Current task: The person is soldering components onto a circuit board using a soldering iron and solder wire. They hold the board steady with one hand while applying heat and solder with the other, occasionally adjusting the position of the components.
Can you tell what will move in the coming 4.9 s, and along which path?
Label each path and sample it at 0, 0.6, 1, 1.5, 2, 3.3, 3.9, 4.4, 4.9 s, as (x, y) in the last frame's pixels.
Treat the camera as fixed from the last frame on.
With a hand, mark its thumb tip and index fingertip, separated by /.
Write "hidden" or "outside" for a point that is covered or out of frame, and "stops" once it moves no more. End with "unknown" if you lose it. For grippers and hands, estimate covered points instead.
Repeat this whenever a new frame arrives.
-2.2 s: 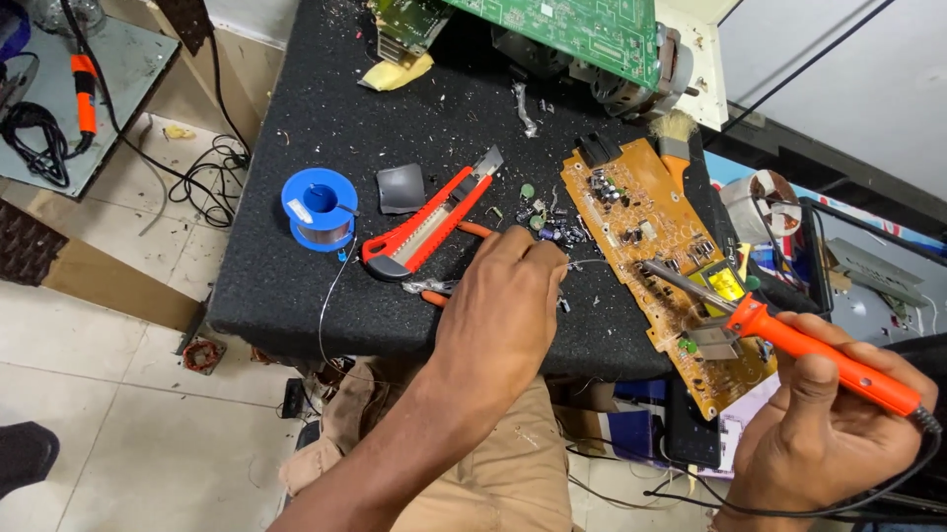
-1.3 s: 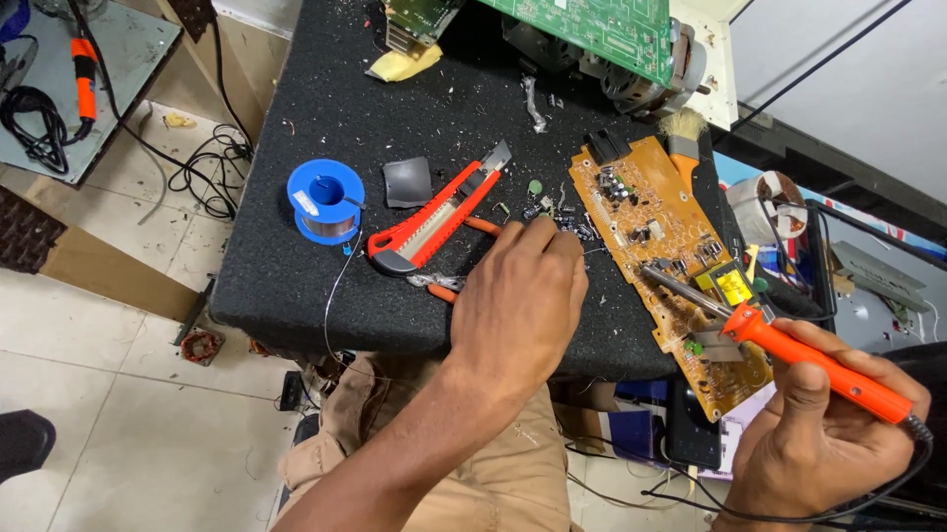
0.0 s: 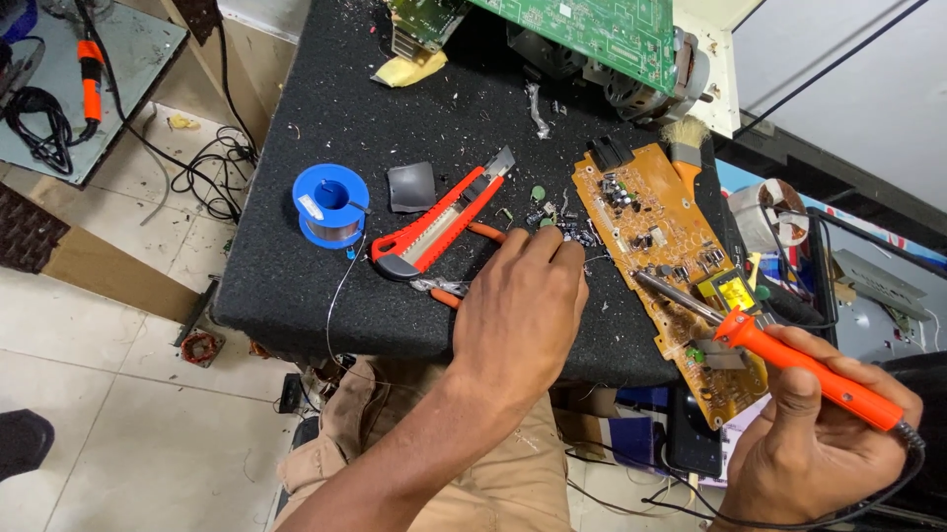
left hand: (577, 274)/(566, 276) (576, 276)/(566, 278) (576, 274)/(568, 278) (581, 275)/(571, 278) (583, 274)/(573, 277) (579, 279)/(575, 277) (582, 283)/(577, 279) (582, 284)/(579, 277) (588, 282)/(587, 276)

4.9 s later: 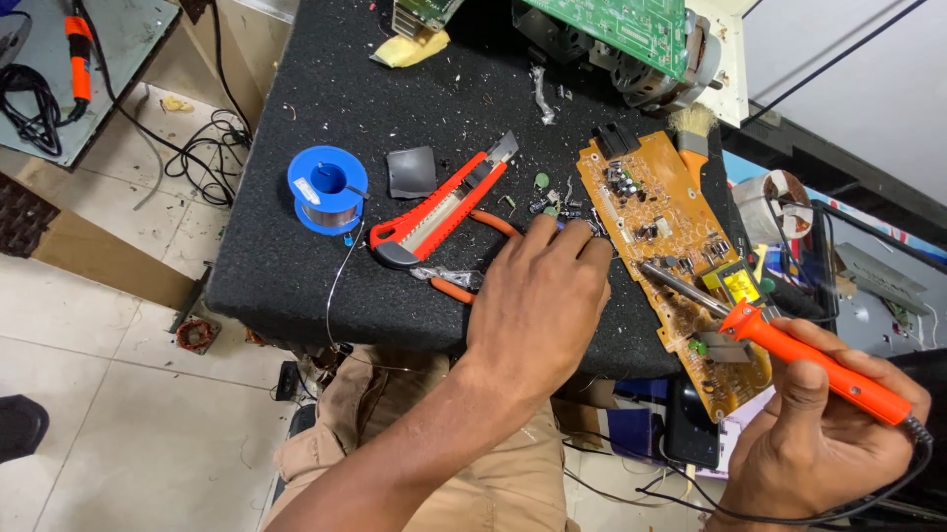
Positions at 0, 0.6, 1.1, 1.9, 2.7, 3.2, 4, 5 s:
left hand: (594, 273)/(593, 267) (601, 266)/(594, 267) (600, 271)/(596, 266) (600, 270)/(597, 268) (608, 284)/(604, 263) (605, 281)/(603, 265) (610, 282)/(606, 264) (614, 274)/(612, 270)

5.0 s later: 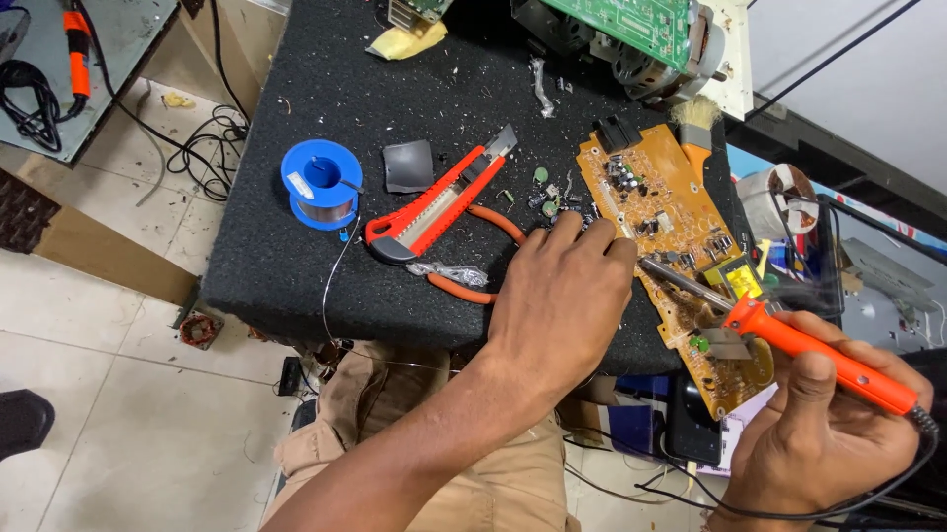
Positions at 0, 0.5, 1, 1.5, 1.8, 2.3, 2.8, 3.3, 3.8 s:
left hand: (614, 270)/(612, 265) (616, 272)/(615, 265) (608, 271)/(618, 260) (605, 269)/(620, 261) (607, 268)/(620, 259) (609, 269)/(624, 256) (605, 271)/(623, 257) (609, 270)/(616, 263) (585, 272)/(613, 249)

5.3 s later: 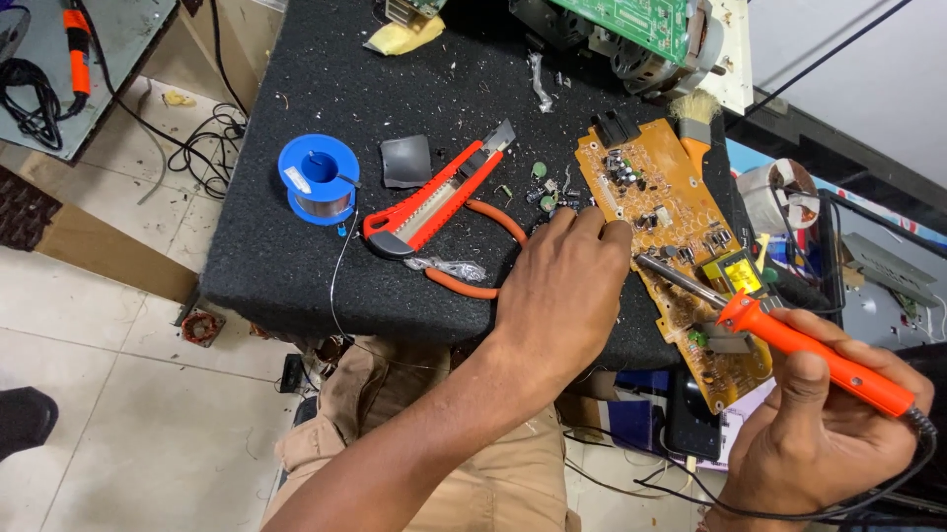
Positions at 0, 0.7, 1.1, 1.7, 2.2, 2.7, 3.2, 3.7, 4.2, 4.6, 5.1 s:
orange-handled soldering iron: (769, 330) (776, 331) (775, 335) (773, 339) (826, 376) (832, 394) (828, 411) (831, 428) (854, 434) (846, 427) (855, 421)
left hand: (584, 266)/(610, 247) (583, 268)/(607, 251) (585, 272)/(605, 252) (581, 268)/(605, 251) (669, 251)/(657, 244) (563, 240)/(593, 226) (591, 265)/(573, 259) (594, 312)/(575, 293) (652, 253)/(651, 249) (664, 263)/(667, 262) (668, 243)/(660, 247)
right hand: (807, 352)/(848, 350) (814, 355)/(860, 352) (812, 358)/(860, 359) (806, 353)/(860, 362) (876, 404)/(925, 417) (892, 440)/(904, 430) (882, 451)/(901, 448) (880, 465)/(901, 464) (905, 472)/(929, 475) (896, 469)/(915, 462) (904, 456)/(934, 461)

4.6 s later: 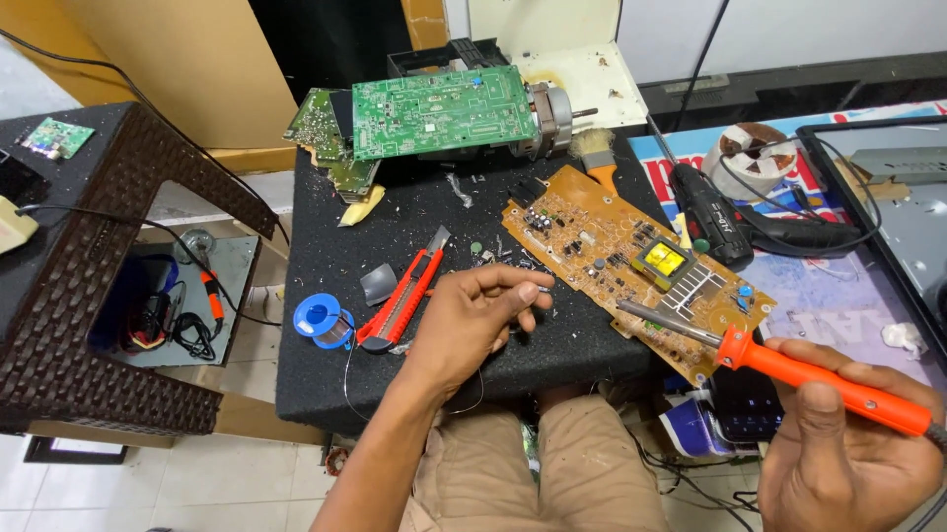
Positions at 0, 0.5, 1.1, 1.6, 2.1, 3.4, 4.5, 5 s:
left hand: (538, 288)/(552, 284) (556, 268)/(557, 273) (570, 269)/(566, 265) stops

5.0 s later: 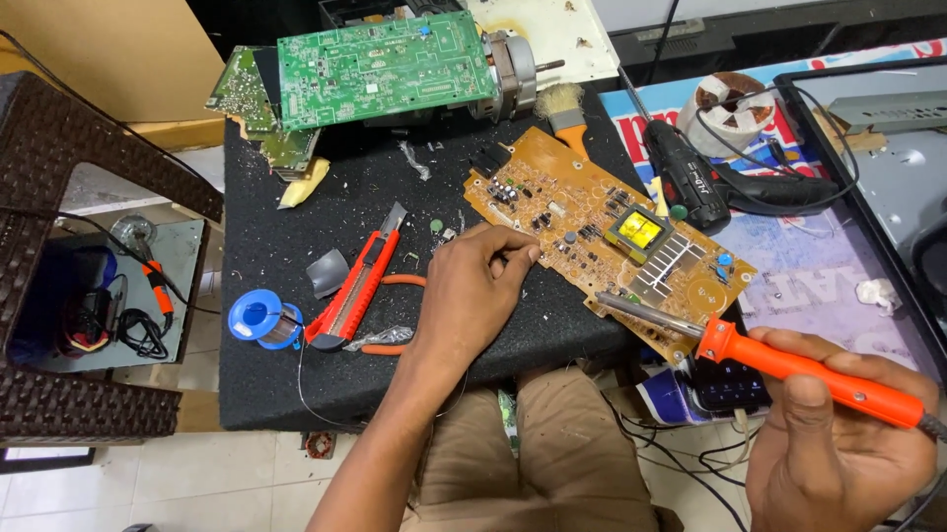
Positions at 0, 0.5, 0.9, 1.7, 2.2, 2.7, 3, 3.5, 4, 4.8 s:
orange-handled soldering iron: (750, 352) (751, 354) (757, 360) (734, 355) (741, 341) (730, 341) (729, 339) (730, 341) (739, 339) (555, 428)
left hand: (533, 251)/(536, 248) (532, 246)/(531, 246) (475, 221)/(489, 209) (484, 297)/(472, 316) (503, 278)/(508, 258) (503, 289)/(508, 273) (492, 290)/(503, 273) (508, 287)/(518, 274) (464, 312)/(497, 207) (541, 496)/(548, 530)
right hand: (799, 372)/(840, 361) (801, 374)/(843, 362) (822, 389)/(851, 366) (786, 383)/(834, 364) (796, 362)/(831, 347) (779, 360)/(816, 347) (779, 360)/(816, 344) (778, 360)/(820, 346) (786, 359)/(832, 347) outside/(537, 487)

